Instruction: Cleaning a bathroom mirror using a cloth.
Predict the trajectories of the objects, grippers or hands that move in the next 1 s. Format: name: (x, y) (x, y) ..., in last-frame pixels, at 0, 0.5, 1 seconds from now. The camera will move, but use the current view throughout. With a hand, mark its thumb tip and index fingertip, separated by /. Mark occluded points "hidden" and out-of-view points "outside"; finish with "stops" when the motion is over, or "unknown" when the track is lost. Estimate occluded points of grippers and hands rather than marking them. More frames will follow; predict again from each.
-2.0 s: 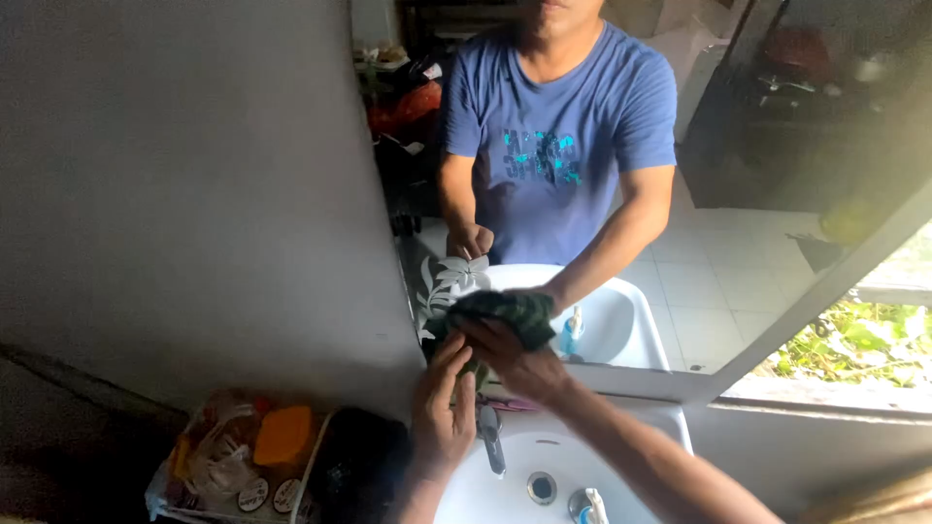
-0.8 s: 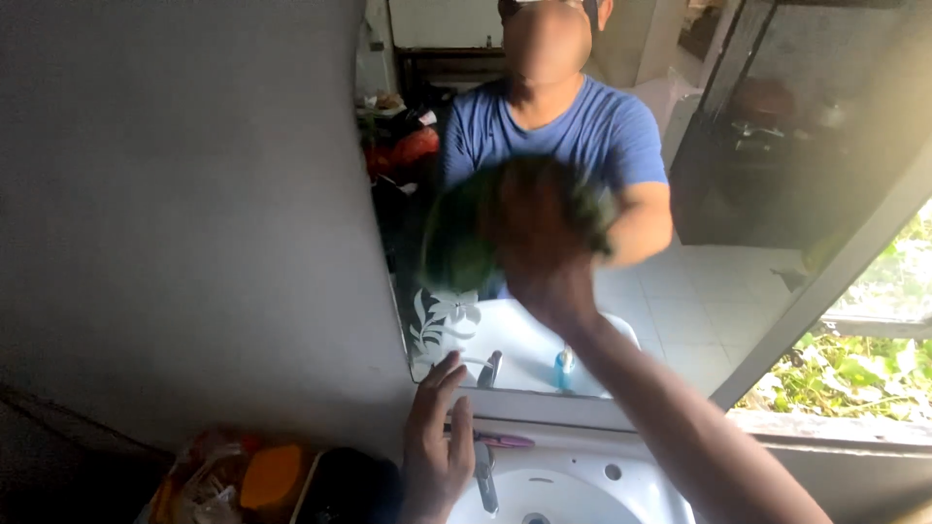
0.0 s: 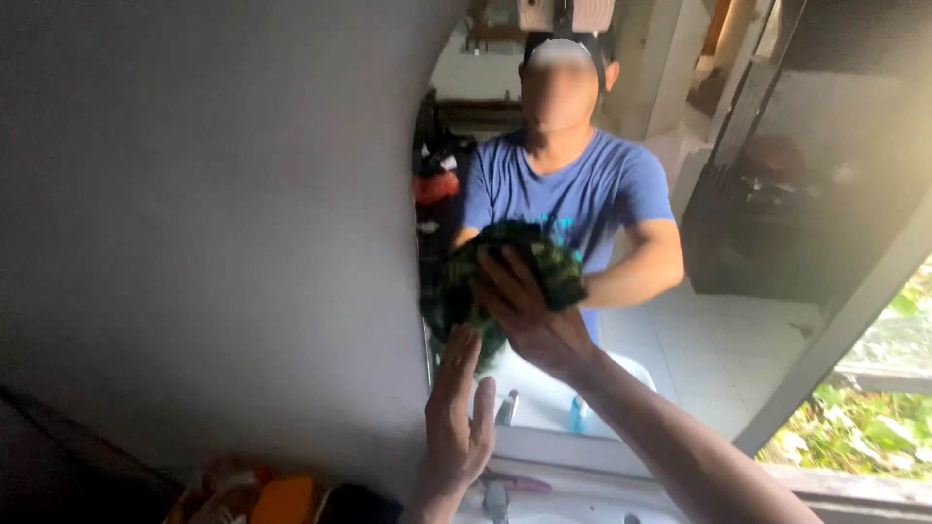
dark green striped cloth: (505, 284) (485, 263) (453, 224)
left hand: (484, 376)/(474, 334) (508, 381)/(498, 339) (511, 387)/(502, 346)
right hand: (503, 303)/(478, 272) (490, 264)/(473, 228) (461, 238)/(439, 201)

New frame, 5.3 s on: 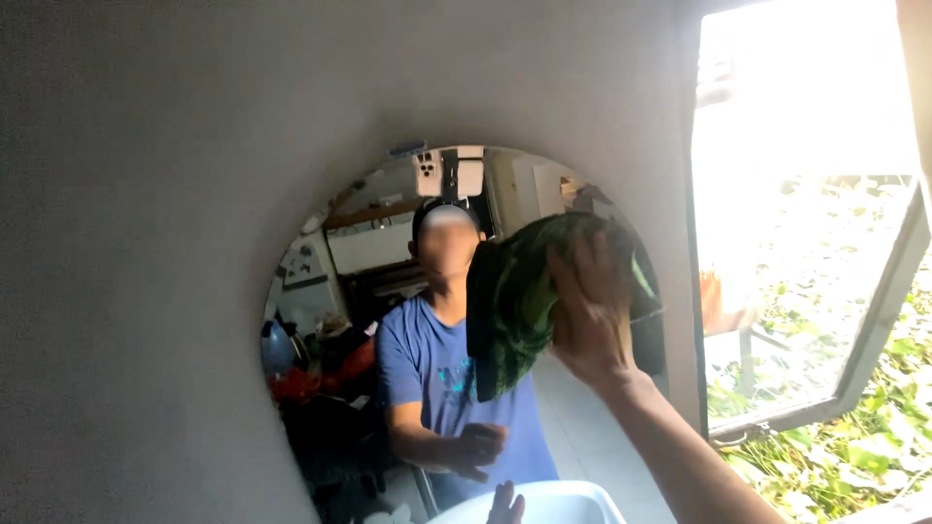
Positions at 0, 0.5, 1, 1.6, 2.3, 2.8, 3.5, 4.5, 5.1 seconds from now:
dark green striped cloth: (553, 294) (595, 385) (612, 417) (612, 440) (603, 503) (597, 451) (603, 479) outside outside
right hand: (562, 300)/(554, 250) (605, 389)/(594, 348) (619, 424)/(610, 386) (624, 452)/(615, 416) outside/(600, 491) (606, 482)/(598, 444) (613, 518)/(603, 478) outside outside

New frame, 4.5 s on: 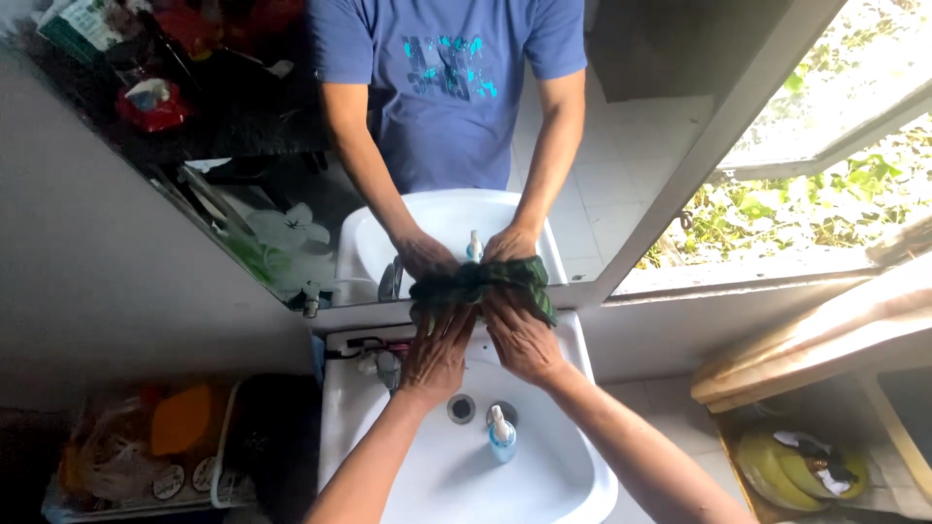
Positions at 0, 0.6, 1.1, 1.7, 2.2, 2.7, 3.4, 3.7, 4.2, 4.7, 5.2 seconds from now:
dark green striped cloth: (484, 293) (475, 293) (480, 268) (397, 279) (452, 270) (422, 206) (401, 224) (381, 237) (374, 273) (325, 209) (377, 220)
left hand: (461, 352)/(471, 307) (455, 349)/(462, 306) (506, 327)/(484, 278) (438, 315)/(402, 283) (477, 310)/(451, 268) (456, 261)/(430, 207) (429, 275)/(399, 225) (396, 285)/(374, 236) (396, 311)/(358, 266) (368, 258)/(314, 209) (422, 282)/(379, 225)
right hand: (493, 327)/(485, 299) (492, 335)/(480, 304) (501, 321)/(504, 269) (387, 355)/(384, 295) (428, 337)/(440, 269) (410, 282)/(425, 199) (403, 288)/(406, 225) (380, 300)/(383, 236) (378, 334)/(366, 276) (323, 283)/(324, 200) (375, 291)/(386, 216)

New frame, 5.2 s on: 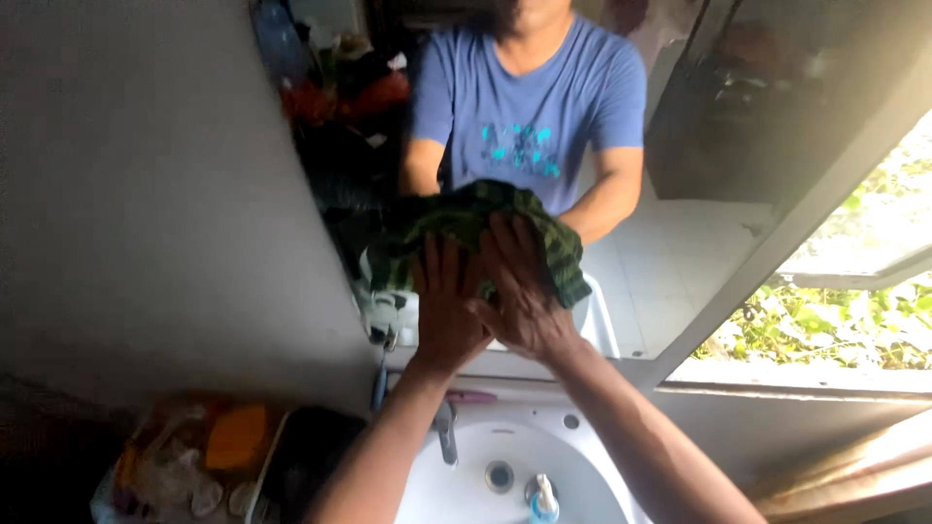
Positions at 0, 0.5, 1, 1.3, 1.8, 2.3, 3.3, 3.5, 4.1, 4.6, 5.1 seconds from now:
dark green striped cloth: (478, 242) (515, 243) (554, 291) (603, 240) (612, 293) (591, 315) (582, 313) (595, 257) (512, 260) (484, 318) (458, 281)
left hand: (506, 301)/(478, 246) (515, 308)/(514, 248) (552, 340)/(561, 296) (597, 300)/(607, 248) (602, 340)/(621, 295) (589, 363)/(605, 322) (576, 360)/(598, 320) (597, 317)/(605, 268) (505, 309)/(494, 262) (492, 356)/(464, 318) (441, 307)/(411, 270)
right hand: (469, 301)/(489, 237) (515, 294)/(539, 237) (552, 331)/(580, 281) (592, 287)/(633, 228) (591, 335)/(638, 280) (581, 361)/(621, 310) (581, 356)/(618, 311) (592, 305)/(634, 253) (503, 305)/(521, 252) (477, 367)/(477, 318) (443, 317)/(439, 264)

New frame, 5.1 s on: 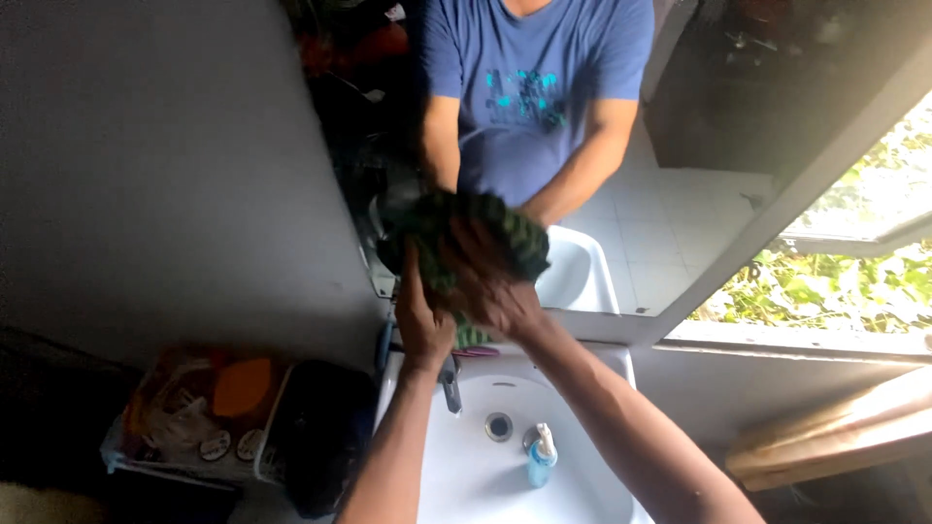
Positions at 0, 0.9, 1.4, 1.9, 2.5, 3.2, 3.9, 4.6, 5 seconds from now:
dark green striped cloth: (463, 255) (450, 249) (441, 269) (462, 270) (497, 282) (562, 303) (607, 322) (630, 307) (641, 309)
left hand: (446, 280)/(416, 242) (479, 278)/(448, 237) (485, 292)/(457, 250) (502, 297)/(485, 253) (540, 317)/(542, 275) (579, 334)/(595, 295) (622, 352)/(643, 310) (647, 348)/(672, 302) (651, 346)/(675, 301)
right hand: (446, 291)/(444, 237) (471, 302)/(458, 257) (480, 323)/(477, 282) (518, 331)/(527, 290) (555, 333)/(567, 293) (566, 335)/(591, 296) (614, 356)/(653, 314) (634, 342)/(673, 299) (641, 342)/(676, 299)

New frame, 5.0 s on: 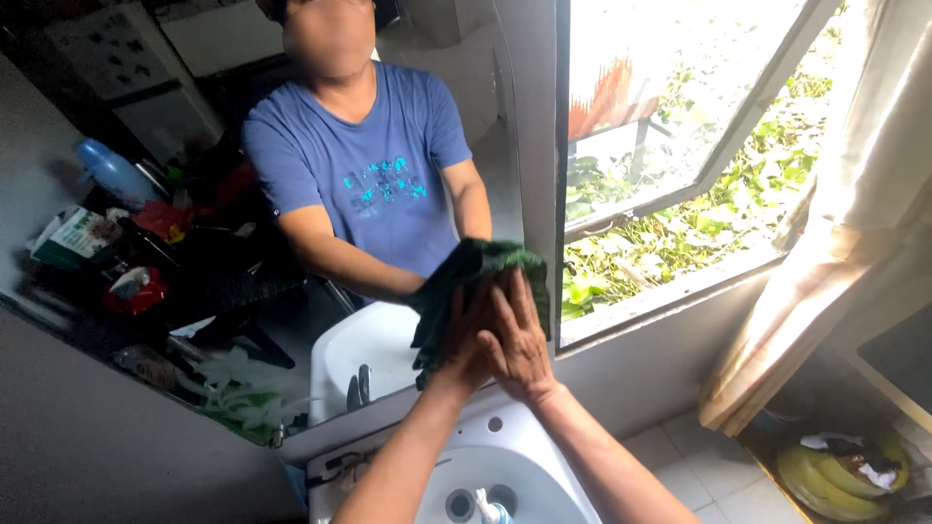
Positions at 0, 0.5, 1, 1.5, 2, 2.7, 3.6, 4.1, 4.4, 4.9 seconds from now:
dark green striped cloth: (481, 301) (460, 234) (459, 273) (463, 311) (460, 271) (437, 163) (370, 237) (338, 255) (336, 291) (250, 275)
left hand: (513, 328)/(512, 281) (500, 273)/(489, 222) (502, 301)/(483, 252) (503, 332)/(487, 289) (501, 305)/(489, 257) (482, 215)/(459, 157) (410, 279)/(383, 228) (385, 291)/(356, 241) (373, 315)/(335, 276) (307, 301)/(258, 282)
right hand: (481, 332)/(496, 283) (458, 283)/(465, 232) (454, 308)/(458, 260) (462, 348)/(470, 299) (453, 314)/(460, 260) (421, 230)/(436, 152) (355, 310)/(361, 235) (334, 324)/(327, 258) (318, 359)/(299, 299) (222, 362)/(182, 299)

